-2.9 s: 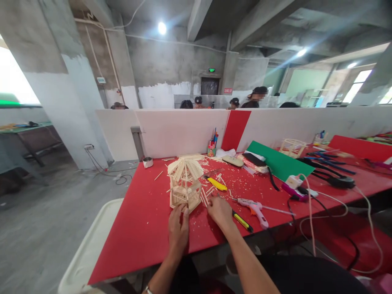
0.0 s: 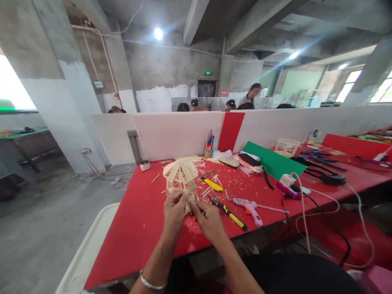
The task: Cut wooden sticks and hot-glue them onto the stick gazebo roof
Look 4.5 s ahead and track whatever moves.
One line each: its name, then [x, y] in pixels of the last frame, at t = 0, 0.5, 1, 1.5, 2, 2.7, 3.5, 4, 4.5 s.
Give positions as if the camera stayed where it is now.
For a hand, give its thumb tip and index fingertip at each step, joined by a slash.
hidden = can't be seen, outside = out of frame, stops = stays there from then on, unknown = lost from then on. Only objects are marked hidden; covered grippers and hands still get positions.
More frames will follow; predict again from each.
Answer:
thin wooden stick: [186, 193] [201, 198] [201, 211] [200, 203] [199, 201] [200, 201] [200, 201] [201, 202] [198, 201]
yellow and black cutting pliers: [220, 208] [220, 208] [228, 201] [209, 209] [206, 209] [215, 206] [206, 210] [207, 213] [203, 212]
left hand: [191, 192]/[190, 198] [204, 201]/[204, 199] [203, 203]/[204, 202] [203, 203]/[201, 196] [201, 205]/[198, 198] [201, 202]/[197, 192] [202, 206]/[199, 197] [204, 210]/[201, 201] [201, 207]/[196, 199]
right hand: [193, 203]/[189, 212] [214, 232]/[225, 208] [236, 208]/[222, 211] [212, 235]/[209, 203] [207, 233]/[208, 206] [212, 221]/[216, 202] [207, 233]/[208, 207] [206, 234]/[204, 210] [204, 235]/[204, 207]

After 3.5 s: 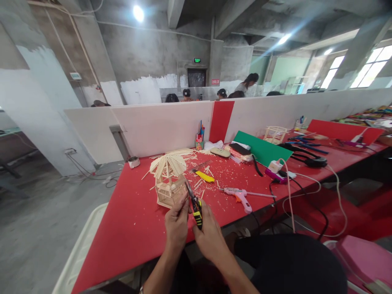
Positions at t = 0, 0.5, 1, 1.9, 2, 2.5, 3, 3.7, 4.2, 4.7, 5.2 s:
thin wooden stick: [188, 197] [189, 197] [186, 197] [185, 197] [185, 197] [185, 196] [185, 197] [182, 198] [183, 213] [179, 190] [174, 178]
yellow and black cutting pliers: [195, 204] [196, 208] [192, 207] [193, 207] [192, 207] [192, 206] [192, 207] [208, 197] [208, 205] [211, 204] [211, 204]
left hand: [190, 201]/[187, 192] [192, 205]/[190, 196] [190, 202]/[185, 194] [188, 204]/[184, 196] [188, 204]/[184, 195] [188, 202]/[184, 195] [189, 203]/[184, 195] [186, 200]/[186, 196] [184, 198]/[184, 200] [178, 184]/[180, 186] [176, 178]/[176, 180]
right hand: [197, 226]/[198, 200] [196, 227]/[194, 204] [194, 228]/[194, 201] [195, 230]/[195, 201] [194, 230]/[195, 201] [195, 230]/[195, 201] [195, 230]/[195, 200] [207, 214]/[211, 193] [209, 212]/[213, 197] [183, 203]/[179, 211] [177, 187]/[172, 191]

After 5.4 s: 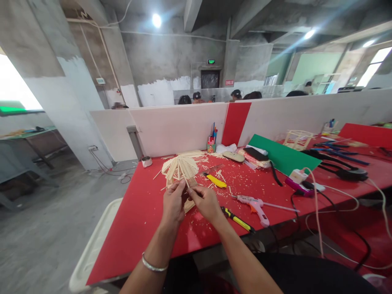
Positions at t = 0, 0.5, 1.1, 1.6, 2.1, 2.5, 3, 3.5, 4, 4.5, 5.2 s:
thin wooden stick: [186, 180] [184, 178] [187, 199] [195, 197] [203, 196] [200, 200] [199, 203] [196, 204] [196, 204] [194, 204] [189, 200]
yellow utility knife: [216, 180] [216, 180] [216, 180] [210, 175] [220, 205] [218, 207] [215, 209] [212, 210] [212, 212] [210, 211] [210, 184]
left hand: [188, 180]/[187, 182] [187, 178]/[186, 183] [193, 200]/[192, 194] [196, 199]/[198, 197] [206, 198]/[207, 198] [202, 201]/[205, 202] [201, 205]/[203, 211] [200, 207]/[200, 204] [199, 206]/[201, 209] [196, 206]/[197, 208] [187, 190]/[186, 190]
right hand: [188, 190]/[183, 193] [187, 188]/[183, 195] [206, 205]/[204, 218] [211, 178]/[213, 174] [224, 216]/[217, 202] [221, 217]/[215, 201] [222, 219]/[214, 201] [217, 221]/[212, 204] [216, 220]/[210, 206] [214, 220]/[210, 204] [197, 215]/[194, 215]

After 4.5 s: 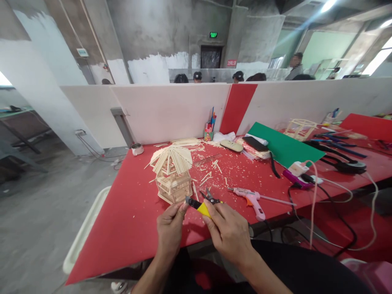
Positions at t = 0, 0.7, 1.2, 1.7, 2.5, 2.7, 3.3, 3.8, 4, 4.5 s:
thin wooden stick: [186, 202] [180, 199] [174, 176] [174, 177] [173, 173] [174, 172] [174, 173] [174, 173] [173, 174] [192, 206]
yellow utility knife: [203, 209] [205, 177] [205, 177] [205, 177] [205, 177] [205, 177] [205, 177] [205, 177] [205, 177] [202, 173]
left hand: [188, 204]/[189, 205] [178, 188]/[177, 187] [175, 177]/[177, 184] [177, 174]/[177, 181] [177, 173]/[178, 179] [177, 173]/[178, 179] [178, 174]/[177, 178] [179, 175]/[178, 178] [178, 178]/[177, 182] [195, 205]/[197, 207]
right hand: [208, 219]/[204, 201] [188, 215]/[186, 212] [175, 190]/[176, 205] [175, 188]/[173, 202] [176, 185]/[170, 198] [176, 185]/[170, 196] [176, 185]/[171, 196] [177, 184]/[170, 190] [175, 187]/[170, 200] [204, 173]/[208, 169]

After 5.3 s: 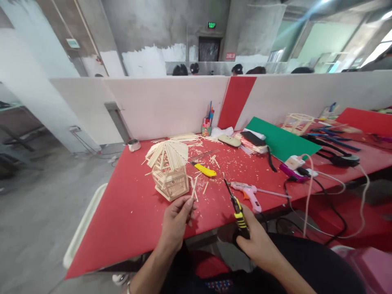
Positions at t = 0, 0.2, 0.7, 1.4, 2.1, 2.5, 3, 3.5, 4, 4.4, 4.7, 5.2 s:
thin wooden stick: [194, 191] [197, 191] [203, 194] [203, 197] [207, 204] [210, 209] [202, 203] [195, 195] [196, 191] [180, 198] [184, 198] [165, 177]
yellow and black cutting pliers: [238, 209] [227, 216] [220, 217] [217, 221] [217, 226] [219, 230] [223, 233] [223, 223] [222, 229] [210, 199] stops
left hand: [194, 199]/[195, 201] [198, 198]/[198, 200] [199, 204]/[201, 211] [198, 210]/[201, 212] [204, 215]/[201, 222] [203, 229]/[198, 231] [201, 211]/[198, 220] [197, 198]/[199, 198] [192, 195]/[192, 193] [178, 201]/[176, 199] [185, 205]/[182, 197] [168, 182]/[172, 190]
right hand: [239, 231]/[232, 201] [239, 241]/[227, 210] [233, 240]/[222, 204] [230, 243]/[216, 210] [232, 249]/[215, 215] [232, 253]/[216, 215] [239, 258]/[216, 230] [248, 274]/[217, 243] [254, 279]/[217, 250] [213, 209]/[219, 193] [194, 195]/[191, 194] [170, 180]/[166, 173]

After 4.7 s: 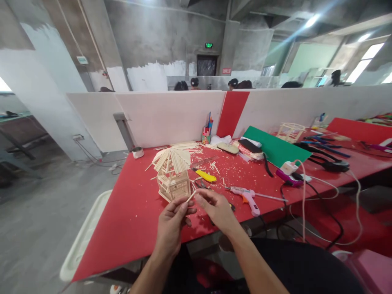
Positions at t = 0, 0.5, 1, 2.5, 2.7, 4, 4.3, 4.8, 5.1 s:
thin wooden stick: [189, 199] [172, 179] [170, 168] [168, 166] [168, 166] [189, 206] [189, 204] stops
left hand: [190, 205]/[187, 199] [176, 183]/[178, 191] [174, 174]/[176, 184] [175, 173]/[176, 177] [175, 172]/[176, 178] [191, 212]/[194, 217] [199, 218]/[206, 215] [193, 203]/[193, 206] [194, 204]/[192, 204]
right hand: [198, 197]/[195, 196] [177, 182]/[173, 176] [172, 174]/[169, 164] [179, 171]/[170, 160] [180, 171]/[171, 161] [191, 197]/[190, 207] [204, 215]/[203, 225] [206, 173]/[206, 172] [207, 205]/[215, 189]

